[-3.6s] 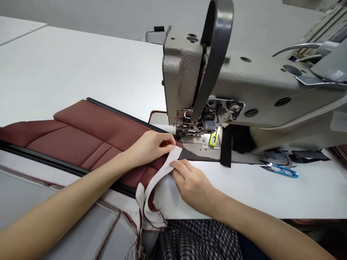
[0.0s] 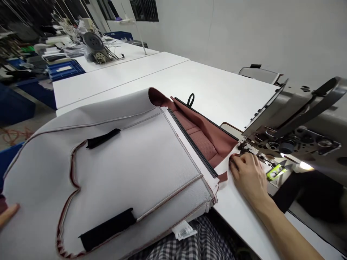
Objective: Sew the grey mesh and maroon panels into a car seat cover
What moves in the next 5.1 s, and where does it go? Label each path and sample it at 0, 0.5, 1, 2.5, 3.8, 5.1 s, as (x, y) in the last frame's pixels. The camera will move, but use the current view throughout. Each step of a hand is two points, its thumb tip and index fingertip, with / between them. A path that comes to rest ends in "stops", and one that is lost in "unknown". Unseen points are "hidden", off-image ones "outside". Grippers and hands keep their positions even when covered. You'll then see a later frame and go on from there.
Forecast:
grey and maroon car seat cover: (127, 170) (152, 147) (170, 138) (191, 128) (189, 128) (192, 129)
right hand: (232, 162)/(232, 162) (221, 168)/(216, 165) (217, 162)/(213, 165) (230, 160)/(225, 161) (230, 162)/(226, 163) (229, 165)/(225, 164)

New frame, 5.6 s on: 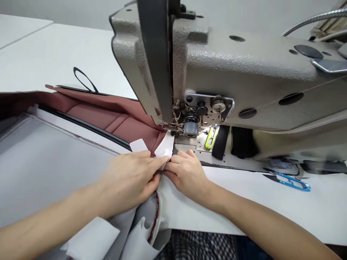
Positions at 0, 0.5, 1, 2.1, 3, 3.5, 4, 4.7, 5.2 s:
grey and maroon car seat cover: (68, 162) (68, 162) (59, 163) (70, 156) (69, 151) (59, 183) (55, 155) (72, 117) (72, 114)
left hand: (157, 169)/(164, 164) (157, 166)/(164, 163) (159, 170)/(168, 154) (167, 153)/(169, 146) (159, 150)/(168, 148) unknown
right hand: (165, 169)/(166, 172) (166, 168)/(166, 170) (169, 169)/(167, 174) (175, 152)/(172, 155) (180, 150)/(171, 148) (185, 150)/(172, 144) (181, 149)/(171, 141) (175, 144)/(172, 147) (178, 143)/(173, 147)

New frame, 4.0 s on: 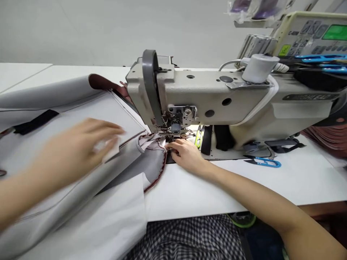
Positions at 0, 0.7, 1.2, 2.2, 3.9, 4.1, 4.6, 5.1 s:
grey and maroon car seat cover: (76, 166) (89, 135) (90, 133) (98, 140) (92, 142) (94, 141) stops
left hand: (117, 141)/(121, 134) (159, 150)/(161, 151) (156, 146)/(159, 149) (156, 146)/(156, 150) (153, 151)/(155, 154) (152, 150)/(154, 152) (153, 150)/(157, 148) unknown
right hand: (174, 151)/(166, 146) (170, 148)/(167, 151) (172, 147)/(168, 151) (171, 151)/(161, 151) (172, 149)/(164, 152) (170, 150)/(166, 151) (171, 162)/(165, 163) (174, 162)/(166, 158)

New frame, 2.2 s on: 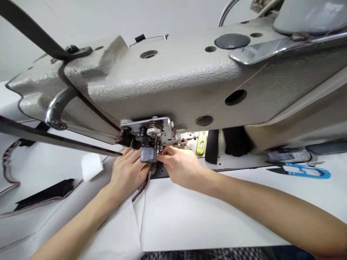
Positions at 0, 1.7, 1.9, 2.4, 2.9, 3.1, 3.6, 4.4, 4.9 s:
grey and maroon car seat cover: (65, 170) (60, 171) (61, 171) (60, 170) (62, 170) (64, 169) (73, 165) (76, 162) (77, 163)
right hand: (168, 162)/(157, 161) (169, 158)/(161, 162) (166, 162)/(161, 164) (168, 178)/(162, 178) (172, 176)/(164, 169) (171, 159)/(166, 160) (168, 163)/(160, 159) stops

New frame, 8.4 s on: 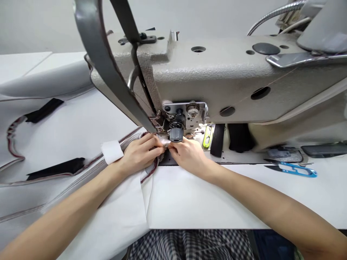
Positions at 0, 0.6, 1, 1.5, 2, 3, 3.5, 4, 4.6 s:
grey and maroon car seat cover: (73, 148) (77, 147) (75, 147) (76, 146) (79, 147) (81, 149) (82, 147) (88, 142) (84, 144)
lime green thread snips: (208, 136) (212, 134) (206, 172) (185, 163) (185, 163) (177, 171) (183, 165) (179, 172) (190, 162)
left hand: (159, 148)/(162, 152) (159, 147)/(166, 151) (158, 147)/(165, 152) (157, 148)/(163, 152) (157, 149)/(164, 152) (160, 147)/(165, 151) (166, 147)/(167, 146) (159, 148)/(163, 153) (167, 156)/(168, 147)
right hand: (172, 149)/(173, 152) (216, 142)/(216, 137) (199, 164)/(200, 164) (179, 157)/(186, 162) (178, 157)/(184, 161) (174, 162)/(183, 164) (179, 158)/(185, 158) (176, 166)/(179, 165) (191, 157)/(190, 157)

